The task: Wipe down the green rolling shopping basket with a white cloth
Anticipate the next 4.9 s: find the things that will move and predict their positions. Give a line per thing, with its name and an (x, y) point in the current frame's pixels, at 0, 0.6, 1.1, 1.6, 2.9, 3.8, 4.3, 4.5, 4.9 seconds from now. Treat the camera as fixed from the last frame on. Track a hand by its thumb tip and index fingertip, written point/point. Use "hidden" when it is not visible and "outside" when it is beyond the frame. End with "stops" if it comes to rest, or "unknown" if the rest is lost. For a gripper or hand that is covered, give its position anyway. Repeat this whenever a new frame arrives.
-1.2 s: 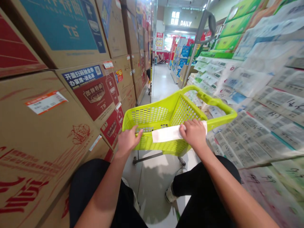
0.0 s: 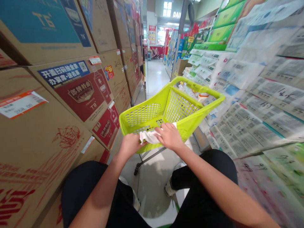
green rolling shopping basket: (164, 114) (165, 116) (163, 115) (165, 117) (164, 116) (165, 117) (163, 108) (160, 105) (157, 102)
white cloth: (158, 135) (180, 127) (196, 118) (194, 121) (182, 126) (168, 134) (169, 119) (163, 117) (157, 117)
left hand: (146, 141)/(140, 141) (147, 140)/(140, 138) (143, 139)/(136, 138) (144, 138)/(137, 138) (142, 138)/(135, 137) (144, 141)/(138, 140) (142, 128)/(136, 127) (140, 126)/(133, 127) (136, 128)/(131, 128)
right hand: (154, 136)/(155, 130) (175, 123)/(174, 116) (187, 119)/(188, 117) (187, 119)/(186, 119) (176, 118)/(182, 121) (165, 128)/(168, 128) (163, 115)/(166, 117) (162, 111)/(164, 114) (151, 116)/(154, 115)

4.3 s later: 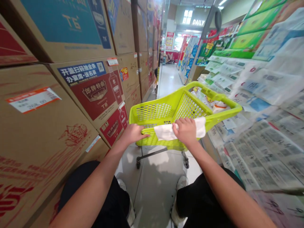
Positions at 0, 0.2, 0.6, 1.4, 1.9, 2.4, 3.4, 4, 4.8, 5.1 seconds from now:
green rolling shopping basket: (174, 117) (171, 112) (167, 109) (164, 111) (165, 113) stops
white cloth: (180, 130) (173, 126) (167, 125) (157, 133) (157, 133) (162, 131) (177, 125) (168, 129) (185, 122) (159, 132)
left hand: (149, 135)/(143, 132) (146, 133)/(140, 132) (142, 134)/(137, 132) (139, 138)/(134, 137) (143, 137)/(136, 137) (143, 138)/(137, 137) (145, 139)/(139, 138) (144, 139)/(139, 138) (141, 139)/(135, 138) (139, 140)/(136, 138)
right hand: (174, 124)/(176, 127) (173, 120)/(174, 123) (160, 124)/(163, 123) (151, 131)/(154, 129) (149, 133)/(150, 130) (156, 132)/(157, 127) (172, 120)/(173, 121) (164, 125)/(165, 124) (181, 117)/(181, 118) (156, 135)/(156, 127)

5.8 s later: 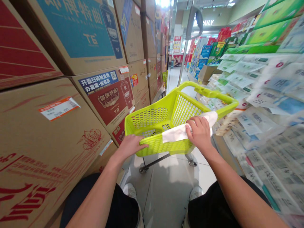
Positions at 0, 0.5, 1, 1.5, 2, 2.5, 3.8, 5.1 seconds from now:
green rolling shopping basket: (172, 120) (171, 120) (172, 120) (173, 119) (174, 119) (175, 118) (169, 118) (165, 119)
white cloth: (189, 129) (189, 129) (192, 127) (187, 130) (170, 138) (166, 139) (177, 136) (173, 140)
left hand: (148, 145)/(142, 143) (147, 145)/(142, 143) (150, 146)/(144, 143) (151, 146)/(145, 144) (150, 144)/(148, 144) (150, 144)/(149, 144) (150, 144)/(147, 137) (157, 144)/(156, 141)
right hand: (185, 127)/(185, 124) (186, 129)/(184, 123) (189, 123)/(188, 121) (185, 125)/(185, 126) (171, 132)/(173, 133) (160, 143)/(161, 136) (170, 148)/(173, 145) (169, 143)/(175, 141)

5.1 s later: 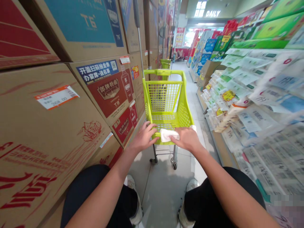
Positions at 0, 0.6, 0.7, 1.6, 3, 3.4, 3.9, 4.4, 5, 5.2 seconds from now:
green rolling shopping basket: (167, 113) (170, 111) (171, 111) (178, 115) (183, 115) (181, 117) (184, 118) (178, 117) (176, 116) (176, 115)
white cloth: (175, 134) (185, 133) (188, 133) (214, 130) (208, 125) (195, 118) (192, 131) (202, 130) (198, 128) (202, 127)
left hand: (158, 138)/(158, 135) (163, 140)/(170, 134) (167, 143)/(175, 136) (153, 110)/(153, 101) (207, 120)/(205, 117) (187, 112)/(183, 111) (180, 133)/(181, 113) (151, 109)/(146, 101) (147, 105)/(141, 104) (149, 104)/(144, 103)
right hand: (170, 137)/(177, 135) (184, 128)/(187, 133) (189, 129)/(191, 134) (211, 134)/(213, 137) (215, 115)/(209, 124) (212, 123)/(208, 115) (205, 132)/(202, 122) (201, 122)/(202, 128) (195, 118)/(198, 125) (199, 119)/(199, 123)

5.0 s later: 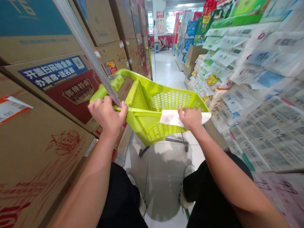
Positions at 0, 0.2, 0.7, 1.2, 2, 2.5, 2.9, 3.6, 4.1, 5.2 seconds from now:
white cloth: (183, 118) (187, 117) (182, 114) (189, 115) (171, 119) (189, 115) (180, 118) (187, 114) (185, 116) (167, 116)
left hand: (123, 104)/(117, 104) (125, 102)/(120, 102) (129, 101)/(123, 97) (156, 117)/(146, 117) (151, 117)/(149, 116) (151, 117)/(146, 115) (151, 117)/(147, 115) (152, 117)/(149, 114) (148, 115)/(148, 112) (127, 104)/(113, 87)
right hand: (179, 109)/(184, 115) (183, 109)/(184, 113) (176, 108)/(180, 112) (186, 108)/(189, 113) (162, 116)/(163, 115) (189, 110)/(188, 112) (177, 112)/(177, 114) (183, 107)/(184, 111) (179, 108)/(182, 113) (161, 114)/(162, 112)

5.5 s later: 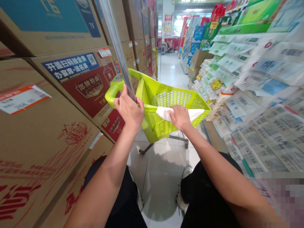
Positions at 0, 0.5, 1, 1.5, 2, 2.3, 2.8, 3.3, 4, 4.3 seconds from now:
white cloth: (178, 115) (185, 115) (177, 114) (166, 115) (168, 115) (184, 117) (174, 118) (177, 116) (167, 115) (180, 117)
right hand: (169, 111)/(170, 110) (176, 111)/(177, 109) (167, 113)/(168, 110) (159, 113)/(156, 108) (158, 115)/(156, 106) (172, 109)/(172, 112) (162, 118)/(161, 117) (164, 109)/(166, 111) (150, 118)/(154, 104) (171, 110)/(170, 109)

